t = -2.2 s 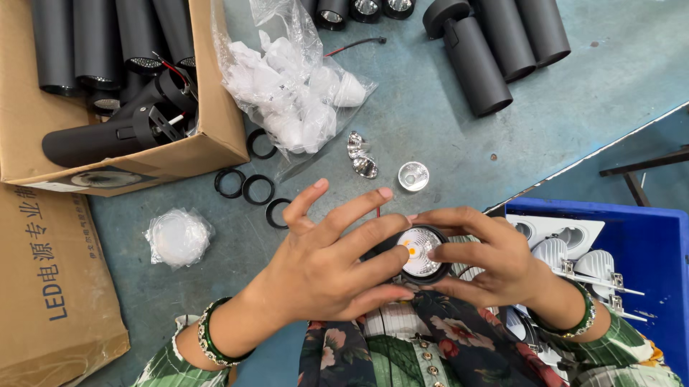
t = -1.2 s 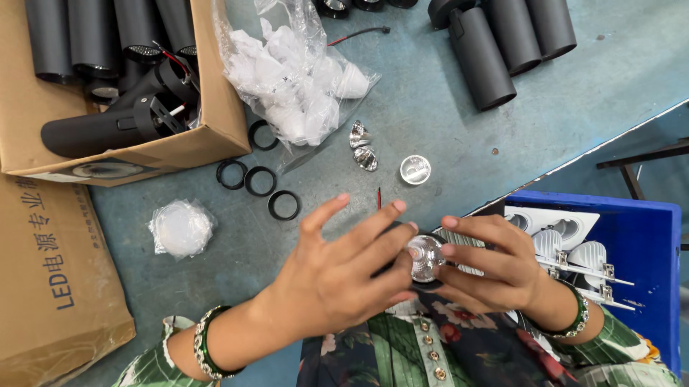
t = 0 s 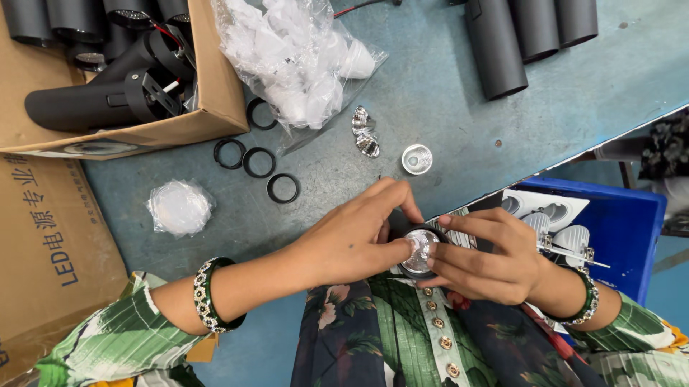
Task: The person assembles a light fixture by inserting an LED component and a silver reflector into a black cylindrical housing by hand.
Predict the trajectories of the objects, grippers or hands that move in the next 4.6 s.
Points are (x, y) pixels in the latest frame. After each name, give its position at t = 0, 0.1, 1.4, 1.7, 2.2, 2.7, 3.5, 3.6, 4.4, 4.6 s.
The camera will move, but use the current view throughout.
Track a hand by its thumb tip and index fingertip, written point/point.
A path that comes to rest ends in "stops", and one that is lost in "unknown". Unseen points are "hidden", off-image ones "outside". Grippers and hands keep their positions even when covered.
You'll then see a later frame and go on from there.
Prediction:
black cylindrical lamp housing: (407, 239) (406, 238) (400, 236) (401, 236) (399, 238) (396, 231) (397, 228) (397, 228) (397, 225) (401, 222)
faceted silver reflector cup: (420, 252) (420, 252) (413, 248) (410, 248) (408, 253) (425, 238) (429, 233) (430, 233) (430, 227) (431, 222)
black retaining ring: (283, 188) (283, 188) (283, 188) (283, 188) (283, 188) (283, 188) (283, 188) (283, 188) (283, 188) (280, 174)
left hand: (410, 248)/(410, 221) (413, 244)/(409, 222) (414, 236)/(407, 220) (408, 234)/(401, 218) (418, 236)/(416, 222) outside/(431, 383) (473, 329)/(531, 306) (478, 352)/(533, 334) (274, 199)/(257, 153) (286, 191)/(280, 152)
right hand: (421, 274)/(430, 258) (426, 266)/(430, 255) (418, 267)/(430, 244) (436, 261)/(427, 253) (415, 275)/(422, 266) (403, 258)/(433, 248) (402, 255)/(441, 205) (402, 255)/(442, 202) (392, 252)/(418, 192) (386, 245)/(403, 185)

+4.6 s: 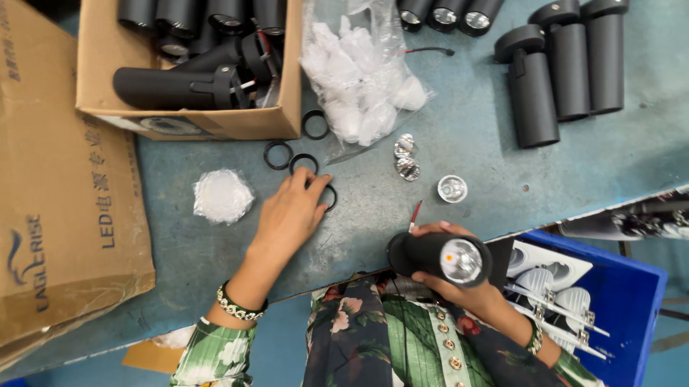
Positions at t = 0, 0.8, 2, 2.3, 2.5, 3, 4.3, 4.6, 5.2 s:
black cylindrical lamp housing: (433, 256) (443, 243) (463, 248) (461, 240) (455, 238) (458, 240) stops
faceted silver reflector cup: (461, 260) (454, 244) (469, 242) (467, 235) stops
black retaining ring: (322, 197) (397, 234) (489, 242) (487, 234) (486, 232) (487, 235) (485, 236) stops
left hand: (325, 213)/(326, 177) (389, 262)/(398, 211) (495, 272)/(500, 211) (497, 263)/(496, 205) (499, 260)/(487, 204) (497, 259)/(488, 208) (506, 263)/(484, 210) (504, 260)/(486, 212) (512, 266)/(483, 216)
right hand: (414, 276)/(440, 223) (417, 265)/(452, 213) (429, 264)/(432, 223) (443, 261)/(435, 218) (444, 260)/(438, 217) (440, 266)/(437, 226) (442, 261)/(441, 214) (442, 262)/(445, 211) (442, 263)/(438, 218)

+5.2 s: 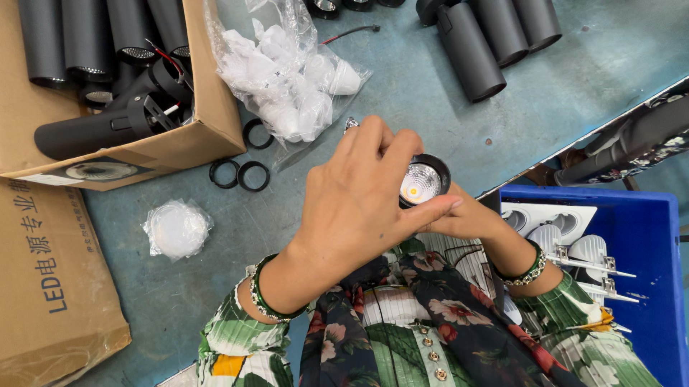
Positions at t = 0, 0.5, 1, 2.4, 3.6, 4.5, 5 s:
black cylindrical lamp housing: (415, 193) (417, 194) (414, 193) (413, 203) (426, 203) (422, 195) (428, 203)
faceted silver reflector cup: (420, 184) (422, 184) (424, 184) (422, 193) (436, 197) (438, 200) (441, 204)
black retaining ring: (423, 182) (426, 182) (429, 182) (425, 192) (439, 195) (441, 200) (444, 204)
left hand: (455, 203)/(411, 156) (458, 208)/(417, 149) (453, 206)/(424, 149) (450, 220)/(416, 162) (446, 231)/(416, 179) (441, 226)/(422, 205) (442, 234)/(431, 202)
right hand: (412, 227)/(400, 182) (415, 211)/(448, 164) (422, 209)/(453, 166) (424, 223)/(449, 180) (445, 219)/(459, 188) (439, 235)/(451, 209) (448, 227)/(458, 201)

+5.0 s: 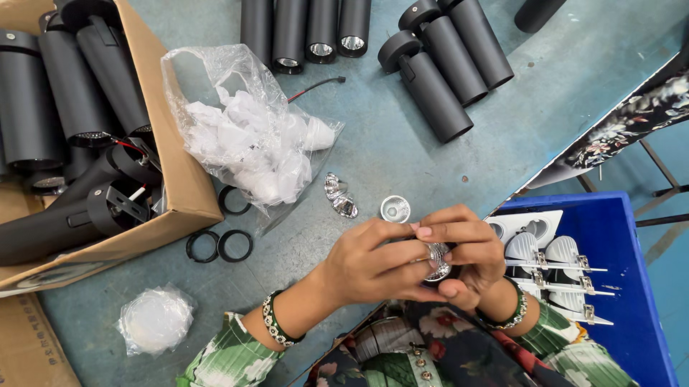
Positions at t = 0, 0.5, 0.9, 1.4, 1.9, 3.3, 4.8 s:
faceted silver reflector cup: (436, 261) (430, 259) (426, 255) (432, 253) (446, 262) (432, 260) (449, 255)
black retaining ring: (438, 261) (431, 260) (429, 257) (434, 253) (444, 259) (434, 261) (452, 253)
left hand: (440, 288)/(426, 263) (434, 288)/(416, 253) (429, 290)/(414, 250) (437, 289)/(430, 263) (441, 287)/(444, 262) (435, 297)/(419, 266) (446, 276)/(436, 212)
right hand: (447, 287)/(451, 256) (451, 293)/(445, 251) (441, 297)/(440, 243) (453, 266)/(445, 226) (444, 289)/(440, 237) (437, 291)/(437, 255) (465, 301)/(430, 245)

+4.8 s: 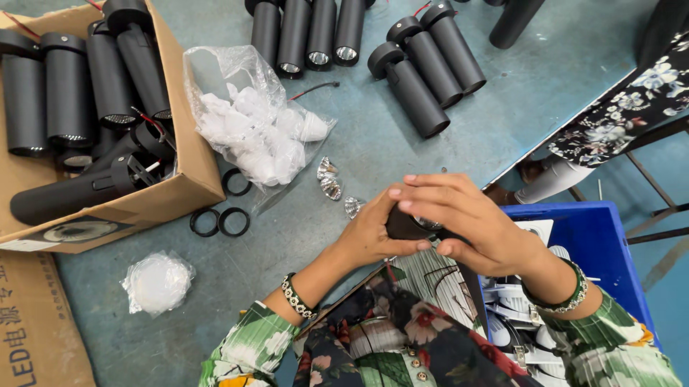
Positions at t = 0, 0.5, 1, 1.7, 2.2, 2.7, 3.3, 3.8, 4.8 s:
black cylindrical lamp housing: (409, 224) (394, 227) (372, 236) (353, 247) (353, 243) (350, 243) (366, 231) (370, 231) (359, 230)
faceted silver reflector cup: (427, 221) (435, 221) (415, 231) (364, 242) (361, 239) (361, 234) (373, 226) (379, 223) (376, 217)
black retaining ring: (430, 219) (438, 221) (419, 232) (366, 240) (363, 238) (362, 232) (374, 225) (381, 221) (377, 215)
left hand: (428, 248)/(419, 191) (427, 254)/(408, 195) (401, 258)/(392, 210) (339, 255)/(338, 221) (345, 226)/(335, 226) (346, 216)/(336, 213) (366, 255)/(366, 241) (366, 255)/(374, 235) (377, 253)/(365, 213)
right hand: (436, 252)/(407, 205) (446, 241)/(422, 206) (418, 258)/(424, 247) (375, 273)/(385, 235) (371, 259)/(378, 244) (365, 265)/(385, 227) (391, 246)/(395, 221) (394, 256)/(397, 215) (391, 243)/(396, 204)

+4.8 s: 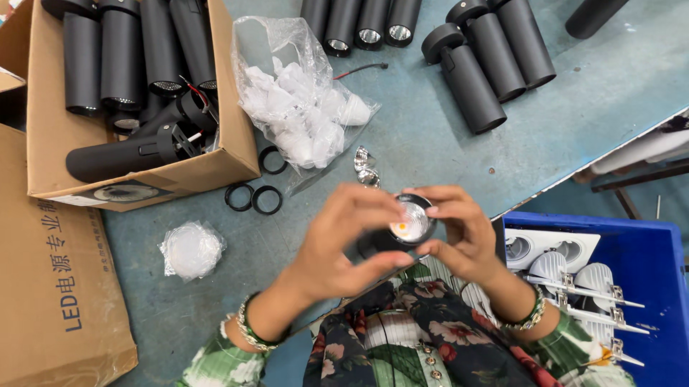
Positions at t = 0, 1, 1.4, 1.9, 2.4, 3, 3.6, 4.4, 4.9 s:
black cylindrical lamp housing: (390, 232) (395, 229) (391, 228) (393, 232) (404, 223) (417, 250) (412, 253) (414, 251) (438, 258)
faceted silver reflector cup: (409, 221) (404, 223) (404, 223) (405, 228) (416, 207) (421, 240) (418, 250) (429, 253) (451, 255)
black retaining ring: (411, 219) (407, 223) (407, 222) (408, 228) (419, 204) (424, 240) (419, 250) (431, 252) (455, 255)
left hand: (406, 260)/(400, 218) (415, 226)/(400, 195) (406, 211)/(406, 194) (397, 217)/(393, 216) (396, 232)/(398, 188) (423, 243)/(418, 206) (425, 251)/(436, 229) (429, 273)/(434, 224) (450, 284)/(443, 226)
right hand: (421, 250)/(432, 210) (404, 258)/(408, 230) (400, 257)/(411, 229) (407, 262)/(422, 232) (435, 228)/(431, 214) (414, 270)/(430, 254) (408, 278)/(430, 262) (429, 282)/(443, 270) (433, 281)/(482, 237)

